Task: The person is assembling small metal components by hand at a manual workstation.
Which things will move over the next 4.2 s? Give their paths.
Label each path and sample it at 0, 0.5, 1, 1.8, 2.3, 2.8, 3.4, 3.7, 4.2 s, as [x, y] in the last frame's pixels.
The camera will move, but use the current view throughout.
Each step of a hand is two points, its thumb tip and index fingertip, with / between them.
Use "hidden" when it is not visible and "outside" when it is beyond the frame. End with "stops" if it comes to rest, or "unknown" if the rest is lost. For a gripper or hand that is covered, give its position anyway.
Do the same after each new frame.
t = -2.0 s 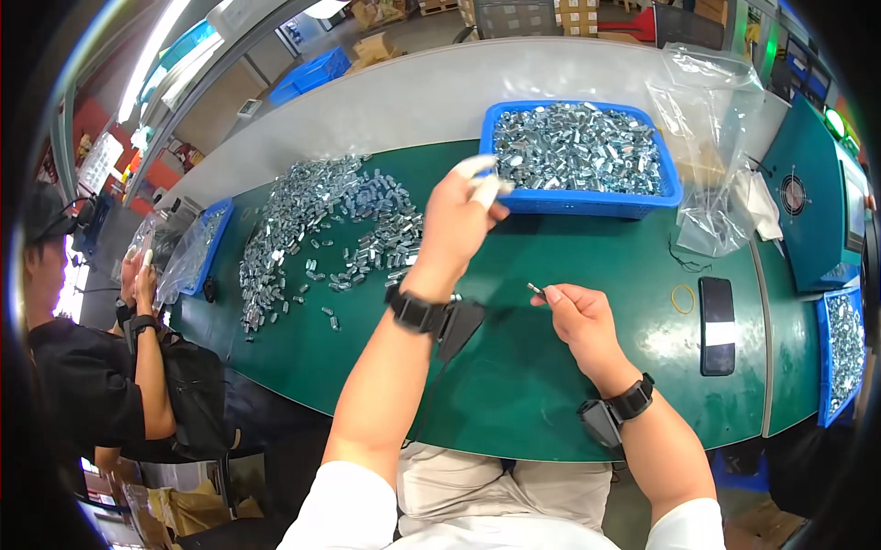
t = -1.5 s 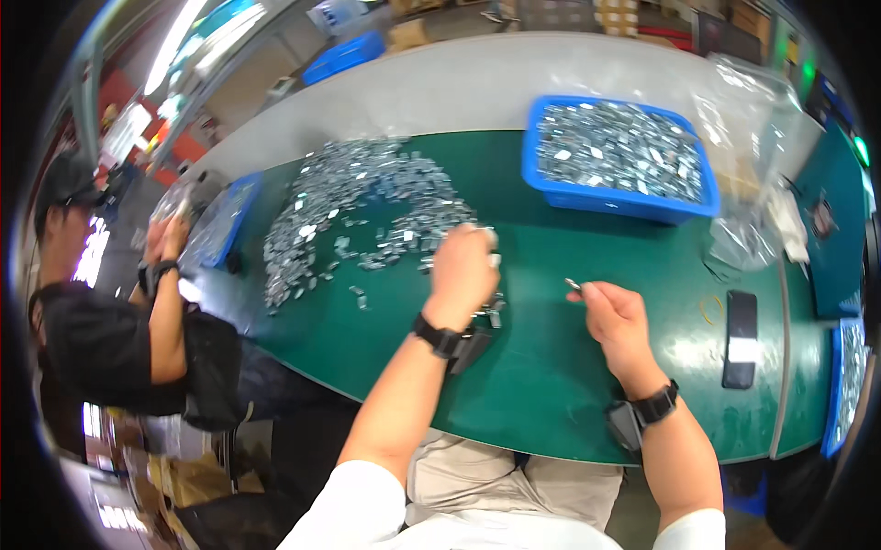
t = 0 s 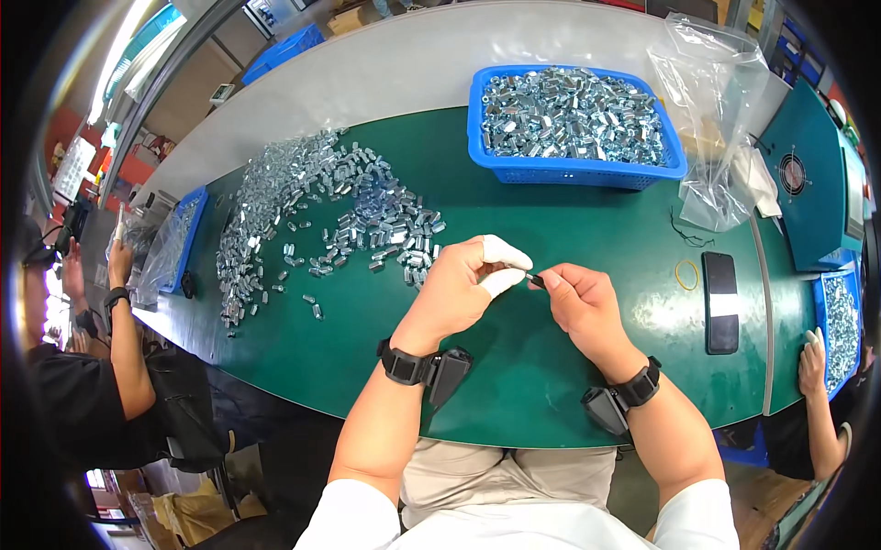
small dark thread gauge with metal tip: [535, 279] [551, 277] stops
left hand: [516, 276]/[525, 268] [531, 261]/[520, 268] [534, 264]/[520, 273] [533, 259]/[521, 272] [534, 259]/[522, 271] [533, 262]/[524, 272] stops
right hand: [546, 277]/[533, 289] [560, 270]/[546, 286] [562, 263]/[549, 281] stops

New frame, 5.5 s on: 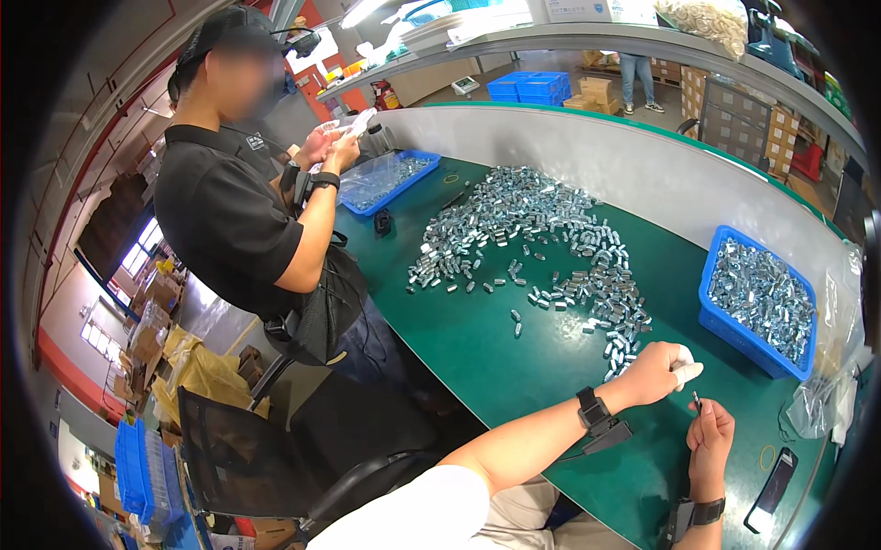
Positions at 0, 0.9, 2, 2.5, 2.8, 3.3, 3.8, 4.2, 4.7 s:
small silver threaded sleeve: hidden hidden hidden hidden hidden [681, 370] [675, 395] [684, 390] [691, 399]
left hand: [698, 368]/[684, 381] [702, 306]/[705, 292] [634, 375]/[636, 364] [640, 368]/[641, 353] [633, 372]/[637, 360] [680, 369]/[682, 371] [676, 391]/[681, 391] [687, 392]/[694, 387] [691, 396]/[681, 396]

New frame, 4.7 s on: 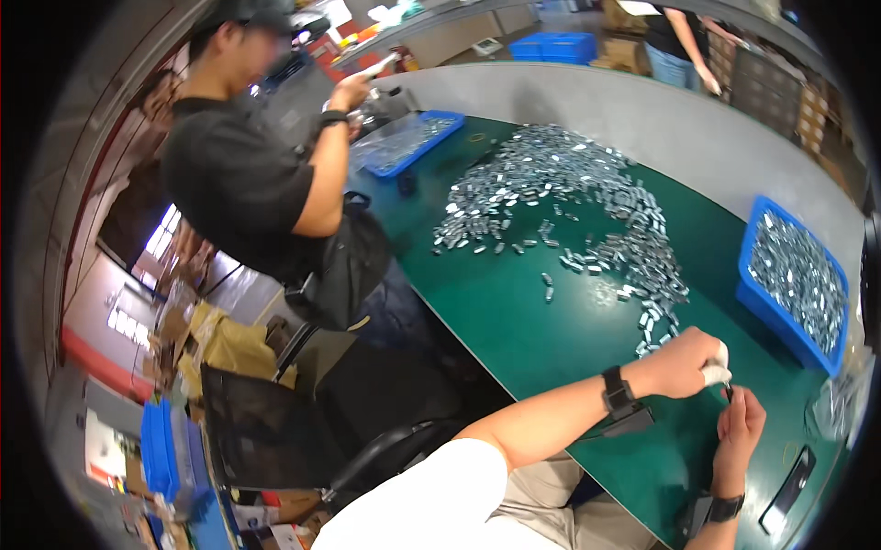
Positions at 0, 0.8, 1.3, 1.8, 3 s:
small dark thread gauge with metal tip: [728, 392] [733, 388] [734, 389] [732, 393] [721, 375]
left hand: [724, 377]/[715, 377] [729, 377]/[719, 373] [728, 378]/[727, 369] [732, 379]/[719, 374] [667, 328]/[670, 318]

